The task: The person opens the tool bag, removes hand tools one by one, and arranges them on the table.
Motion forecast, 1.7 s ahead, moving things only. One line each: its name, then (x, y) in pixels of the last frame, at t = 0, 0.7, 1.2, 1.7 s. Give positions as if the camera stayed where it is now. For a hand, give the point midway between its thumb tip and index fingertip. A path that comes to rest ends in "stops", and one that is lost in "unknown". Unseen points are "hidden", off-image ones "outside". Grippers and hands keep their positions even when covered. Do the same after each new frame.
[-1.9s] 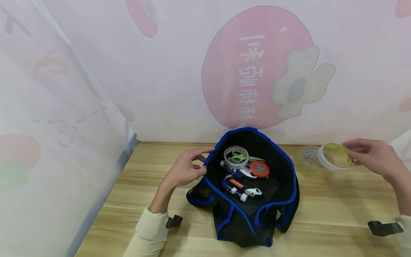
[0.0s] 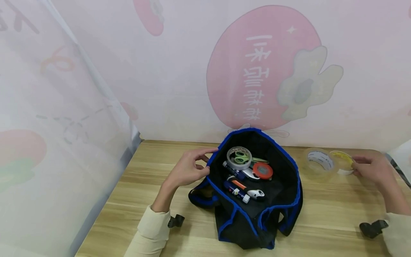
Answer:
right hand: (344, 160) (324, 144) (298, 137) (275, 137)

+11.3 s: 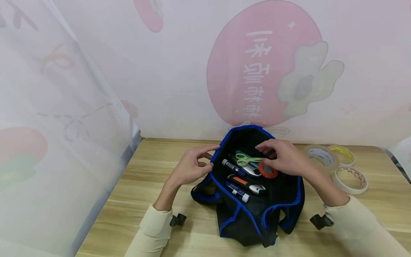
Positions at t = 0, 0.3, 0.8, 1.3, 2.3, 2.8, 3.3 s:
light green scissors: (249, 159) (249, 159) (248, 159) (246, 162) (246, 155) (256, 155) (272, 154)
right hand: (251, 155) (245, 157) (235, 158) (232, 162) (230, 154) (241, 154) (256, 154)

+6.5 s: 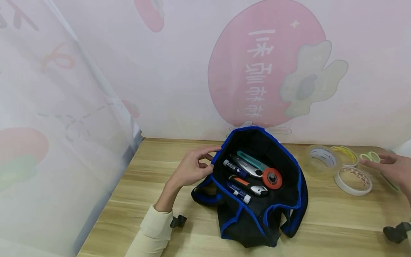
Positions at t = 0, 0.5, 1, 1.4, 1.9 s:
light green scissors: (376, 161) (379, 167) (383, 173) stops

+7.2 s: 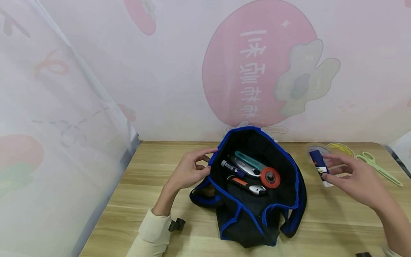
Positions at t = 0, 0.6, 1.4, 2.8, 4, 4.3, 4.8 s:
large blue and white glue stick: (320, 167) (330, 177) (325, 189) (319, 194) stops
right hand: (312, 165) (320, 174) (316, 185) (316, 183) (281, 158) (260, 160) (239, 168)

